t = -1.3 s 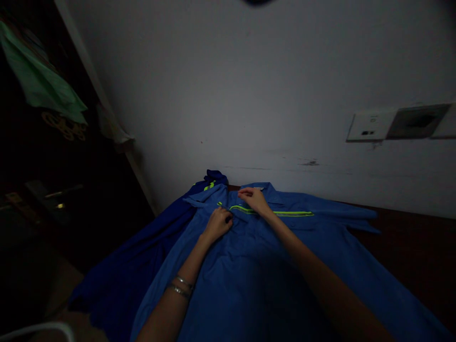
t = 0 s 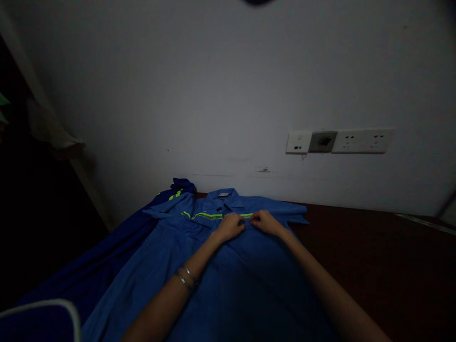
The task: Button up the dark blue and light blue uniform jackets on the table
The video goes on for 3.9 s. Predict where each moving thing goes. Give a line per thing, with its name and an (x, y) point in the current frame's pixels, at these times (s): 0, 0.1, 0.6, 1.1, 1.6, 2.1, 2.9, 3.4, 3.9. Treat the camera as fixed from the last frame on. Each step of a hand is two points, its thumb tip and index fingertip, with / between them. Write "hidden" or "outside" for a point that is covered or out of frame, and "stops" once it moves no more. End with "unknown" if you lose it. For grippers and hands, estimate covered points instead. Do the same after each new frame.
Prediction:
left hand: (243, 227)/(246, 224) (244, 227)/(247, 227) (241, 229)/(246, 231) (241, 229)/(247, 231) (237, 215)/(237, 222) (244, 225)/(247, 221) (245, 222)/(245, 223) (243, 224)/(246, 223) (244, 218)/(248, 218)

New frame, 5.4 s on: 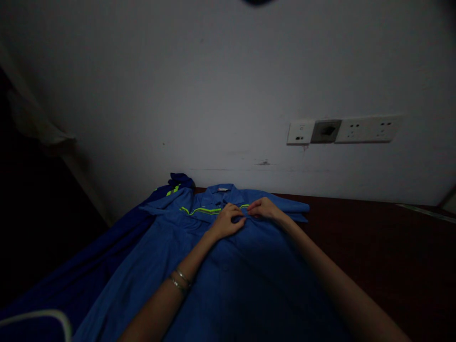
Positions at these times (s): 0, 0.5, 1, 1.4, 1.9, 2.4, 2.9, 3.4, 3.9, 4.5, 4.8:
left hand: (244, 218)/(245, 216) (245, 215)/(247, 218) (242, 217)/(244, 219) (241, 215)/(243, 217) (242, 216)/(245, 217) (244, 216)/(247, 211) (242, 217)/(247, 214) (241, 211)/(244, 210) (241, 210)/(245, 208) (241, 210)/(241, 210) (244, 214)/(245, 215)

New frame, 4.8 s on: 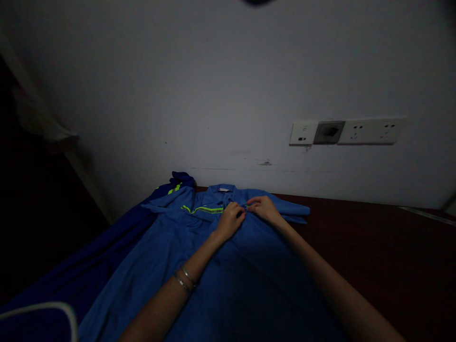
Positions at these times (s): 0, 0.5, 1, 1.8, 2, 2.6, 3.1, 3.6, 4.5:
left hand: (245, 214)/(246, 214) (245, 214)/(245, 217) (244, 214)/(245, 217) (244, 215)/(245, 217) (244, 216)/(245, 217) (233, 199)/(233, 196) (214, 229)/(217, 226) (218, 230)/(216, 233) (218, 224)/(218, 227)
right hand: (249, 209)/(246, 205) (248, 210)/(245, 206) (249, 211)/(245, 209) (251, 208)/(248, 208) (255, 206)/(251, 205) (251, 204)/(245, 201) (233, 225)/(227, 226) (230, 230)/(225, 233) (224, 229)/(220, 230)

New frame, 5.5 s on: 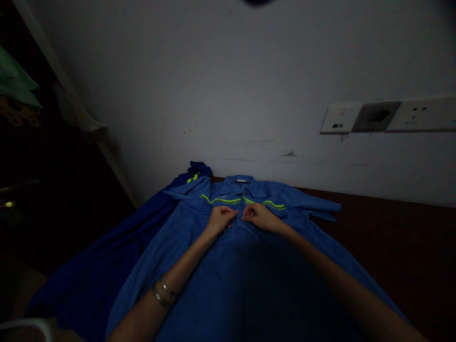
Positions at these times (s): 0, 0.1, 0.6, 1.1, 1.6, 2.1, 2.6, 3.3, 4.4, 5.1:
left hand: (238, 212)/(236, 217) (240, 213)/(237, 220) (245, 220)/(241, 224) (247, 221)/(240, 226) (243, 219)/(239, 224) (242, 218)/(238, 222) (241, 219)/(236, 223) (242, 218)/(245, 218) stops
right hand: (243, 219)/(244, 218) (245, 216)/(245, 217) (248, 215)/(246, 216) (249, 217)/(247, 218) (247, 213)/(246, 214) (246, 213)/(245, 210) (244, 214)/(243, 213) (242, 208)/(244, 214) stops

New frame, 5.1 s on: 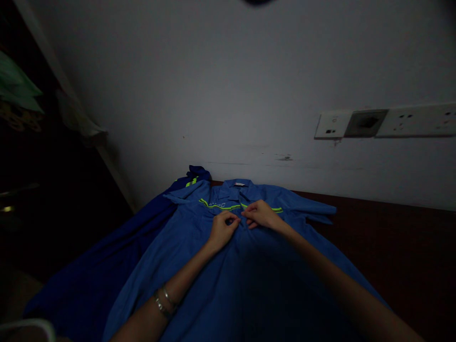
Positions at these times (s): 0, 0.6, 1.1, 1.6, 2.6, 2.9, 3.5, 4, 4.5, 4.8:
light blue uniform jacket: (239, 258) (241, 259) (241, 261) (241, 264) (246, 292) (246, 289) (246, 286) stops
left hand: (238, 219)/(240, 222) (235, 218)/(236, 214) (253, 238)/(251, 239) (252, 238)/(252, 238) (252, 244)/(252, 245) (252, 245)/(251, 247) (255, 250)/(250, 250) (254, 254)/(249, 253) (254, 251)/(249, 248) (253, 250)/(249, 249)
right hand: (241, 214)/(244, 216) (250, 204)/(252, 208) (256, 195)/(256, 199) (259, 202)/(259, 205) (254, 251)/(255, 248) (254, 252)/(254, 248) (252, 250)/(255, 245) (252, 249)/(255, 248) (254, 249)/(255, 245) (254, 246)/(254, 245)

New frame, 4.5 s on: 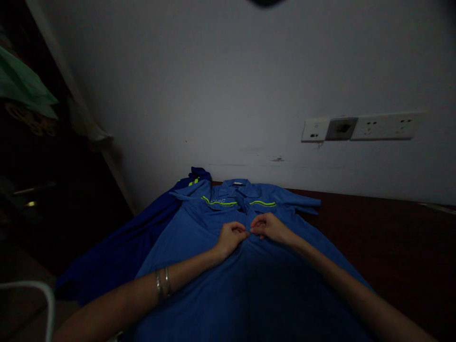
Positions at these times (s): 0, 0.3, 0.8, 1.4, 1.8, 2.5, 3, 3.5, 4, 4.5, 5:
left hand: (250, 234)/(246, 232) (250, 233)/(246, 233) (247, 236)/(243, 234) (247, 234)/(242, 237) (249, 233)/(242, 236) (247, 236)/(242, 236) (241, 231)/(243, 232) (245, 232)/(245, 236) stops

